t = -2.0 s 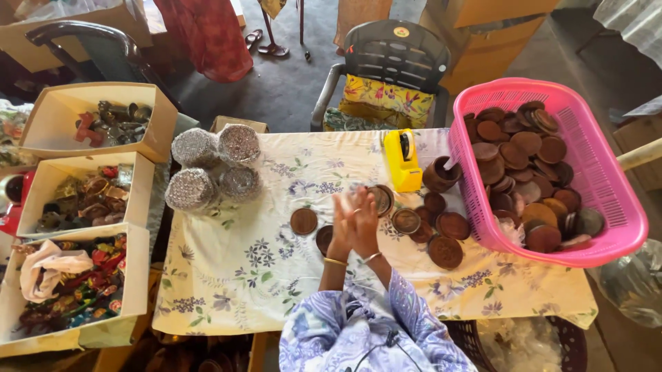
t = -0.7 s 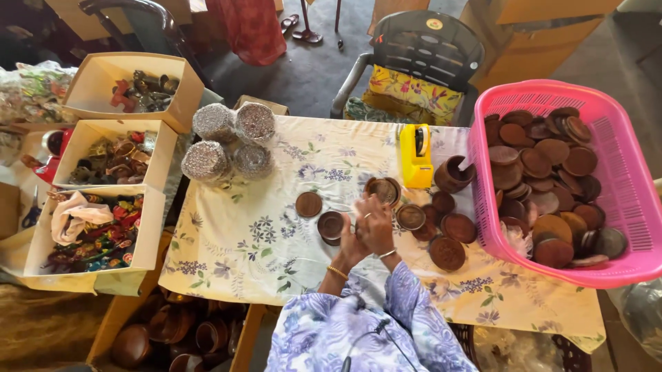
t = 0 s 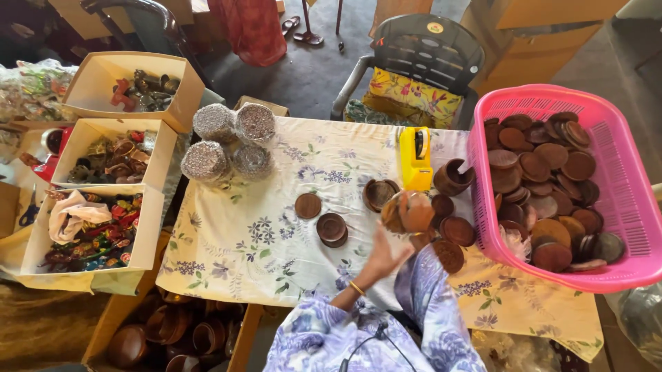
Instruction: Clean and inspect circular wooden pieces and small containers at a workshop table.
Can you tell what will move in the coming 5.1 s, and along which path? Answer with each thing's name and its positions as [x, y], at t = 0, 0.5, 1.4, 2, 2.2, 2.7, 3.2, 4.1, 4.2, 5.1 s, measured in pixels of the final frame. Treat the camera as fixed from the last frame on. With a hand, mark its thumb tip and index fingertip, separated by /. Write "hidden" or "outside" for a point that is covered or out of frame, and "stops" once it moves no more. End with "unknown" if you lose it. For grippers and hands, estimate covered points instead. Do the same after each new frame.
round wooden coaster: [395, 214] [429, 181] [454, 264] [351, 333] [368, 304] [391, 243] [350, 227] [349, 211] [355, 218] [352, 224]
small folded piece of pale sandpaper: [411, 203] hidden hidden hidden hidden [405, 204] [355, 212] stops
left hand: [414, 250]/[383, 224] [445, 288]/[446, 262] [404, 256]/[414, 252] [276, 138]/[270, 136] [184, 104]/[166, 95] [366, 239]/[345, 189] [343, 212]/[363, 209] [322, 207]/[355, 204] [329, 208]/[358, 205] [329, 216]/[355, 209]
right hand: [403, 192]/[406, 195] [444, 161]/[446, 164] [444, 268]/[431, 266] [314, 331]/[322, 330] [339, 290]/[333, 294] [397, 206]/[397, 207] [348, 220]/[349, 209] [345, 229]/[345, 208] [343, 230]/[341, 209] [343, 226]/[339, 210]

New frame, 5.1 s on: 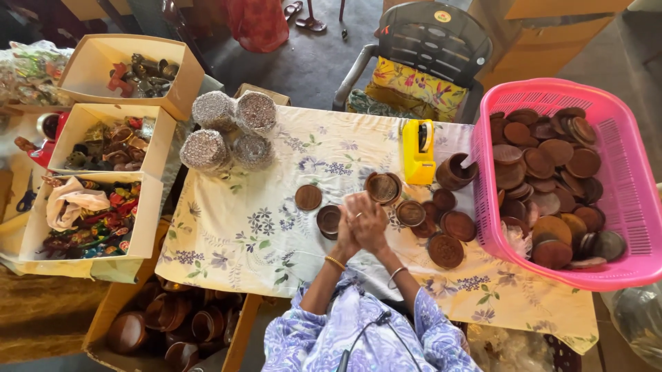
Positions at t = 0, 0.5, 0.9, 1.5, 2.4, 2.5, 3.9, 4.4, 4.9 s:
round wooden coaster: [359, 215] [362, 219] [357, 214] [366, 241] [364, 231] [363, 226] [356, 218] stops
small folded piece of pale sandpaper: [358, 202] [364, 207] [372, 206] [362, 221] [372, 216] [371, 211] [369, 204] [371, 201] [363, 204]
left hand: [336, 207]/[362, 199] [343, 209]/[370, 209] [340, 204]/[359, 204] [345, 206]/[371, 222] [363, 223]/[370, 224] [359, 218]/[366, 218] [356, 214]/[352, 206] [341, 208]/[367, 201] [343, 209]/[362, 201]
right hand: [350, 217]/[347, 200] [354, 213]/[356, 206] [365, 215]/[379, 198] [365, 217]/[356, 221] [375, 212]/[369, 211] [367, 215]/[371, 206] [359, 220]/[372, 202] [360, 220]/[370, 198] [357, 217]/[359, 199]

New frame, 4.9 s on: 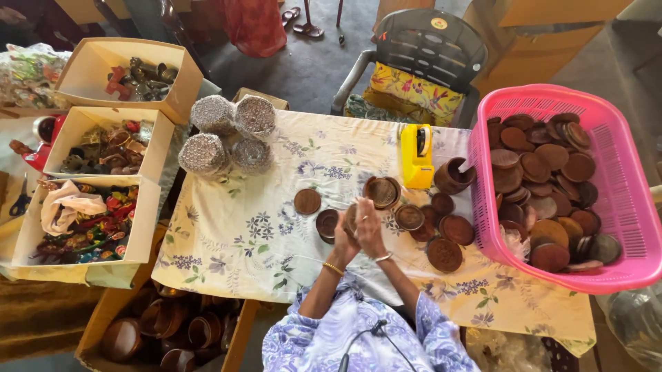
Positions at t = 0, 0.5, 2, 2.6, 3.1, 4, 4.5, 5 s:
round wooden coaster: [354, 221] [358, 220] [369, 249] [353, 218] [354, 216] [358, 236] [355, 220] [355, 226]
small folded piece of pale sandpaper: [363, 206] [366, 202] hidden [392, 228] [346, 220] [350, 216] [367, 213] [368, 222]
left hand: [343, 211]/[362, 203] [344, 208]/[369, 205] [362, 219]/[368, 241] [348, 211]/[353, 214] [331, 210]/[358, 211] [343, 215]/[356, 228] [337, 213]/[353, 216] [343, 209]/[346, 225]
right hand: [357, 219]/[359, 201] [361, 218]/[362, 200] [362, 225]/[358, 225] [393, 215]/[390, 215] [343, 237]/[349, 216] [352, 222]/[346, 208] [367, 218]/[371, 203] [366, 220]/[373, 199]

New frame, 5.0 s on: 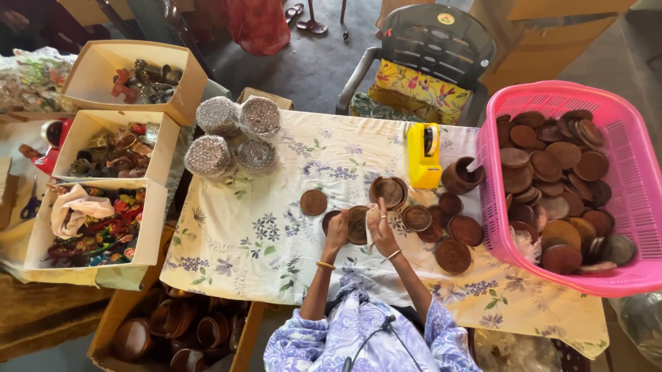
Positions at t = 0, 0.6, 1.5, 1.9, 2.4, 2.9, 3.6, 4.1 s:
round wooden coaster: [358, 224] [362, 237] [365, 236] [368, 212] [378, 243] [367, 216] [366, 221] [370, 230]
small folded piece of pale sandpaper: [371, 221] [365, 215] [372, 214] [381, 210] [383, 229] [383, 214] [379, 215] [378, 221]
left hand: [346, 208]/[349, 224] [355, 213]/[364, 224] [355, 212]/[361, 215] [351, 201]/[365, 203] [371, 227]/[370, 241] [350, 207]/[357, 221] [356, 213]/[365, 219] [364, 223]/[367, 235]
right hand: [369, 219]/[376, 197] [369, 217]/[365, 210] [375, 220]/[375, 205] [378, 215]/[382, 198] [385, 228]/[374, 224] [381, 219]/[386, 203] [381, 216]/[384, 207] [386, 219]/[378, 211]

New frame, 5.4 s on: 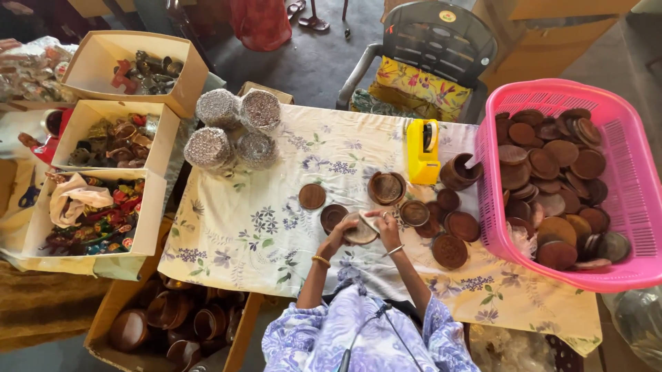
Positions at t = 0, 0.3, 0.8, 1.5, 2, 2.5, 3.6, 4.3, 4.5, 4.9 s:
round wooden coaster: [360, 228] [351, 216] [355, 219] [367, 234] [358, 210] [353, 213] [341, 207] [349, 212] [350, 224] [356, 219]
small folded piece of pale sandpaper: [368, 221] [366, 217] [369, 214] [370, 220] [346, 206] [358, 203] [357, 211] [360, 208] [356, 207] [369, 211]
left hand: [355, 220]/[360, 226] [345, 211]/[355, 216] [346, 213]/[356, 215] [362, 222]/[361, 236] [332, 207]/[347, 208] [338, 208]/[351, 215] [321, 207]/[337, 206] [332, 209]/[344, 208] [345, 214]/[356, 218] [346, 213]/[357, 215]
right hand: [379, 219]/[371, 216] [364, 221]/[365, 210] [368, 217]/[368, 208] [378, 219]/[369, 218] [344, 225]/[341, 209] [363, 219]/[352, 205] [364, 222]/[353, 214] [361, 218]/[355, 206] [355, 221]/[350, 209] [369, 213]/[371, 201]

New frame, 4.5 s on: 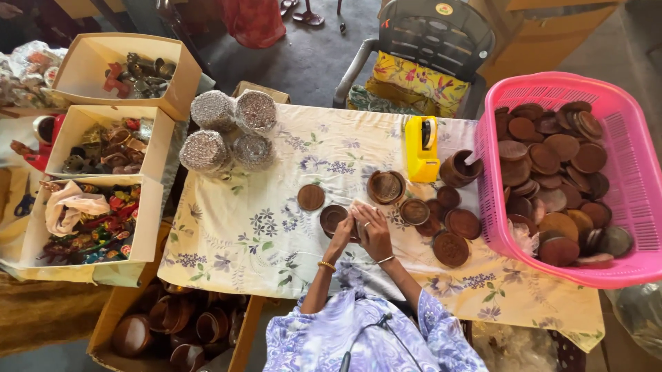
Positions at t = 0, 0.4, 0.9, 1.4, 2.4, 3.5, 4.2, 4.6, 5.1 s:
round wooden coaster: [355, 224] [361, 219] [362, 237] [367, 228] [376, 217] [358, 224] [387, 190] stops
small folded piece of pale sandpaper: [360, 208] [373, 210] [366, 223] [378, 222] [387, 217] [372, 235] [395, 201] [397, 207] [453, 270]
left hand: [349, 214]/[360, 218] [350, 213]/[361, 215] [361, 223]/[362, 229] [362, 224]/[364, 229] [365, 211]/[369, 217] [348, 215]/[351, 215] [315, 223]/[322, 226] [310, 221]/[314, 222] [362, 233]/[342, 206]
right hand: [360, 221]/[355, 209] [373, 213]/[375, 201] [369, 222]/[367, 212] [383, 219]/[379, 212] [391, 218]/[392, 209] [374, 232]/[380, 225] [390, 200]/[400, 187] [391, 208]/[396, 198] [449, 267]/[456, 261]

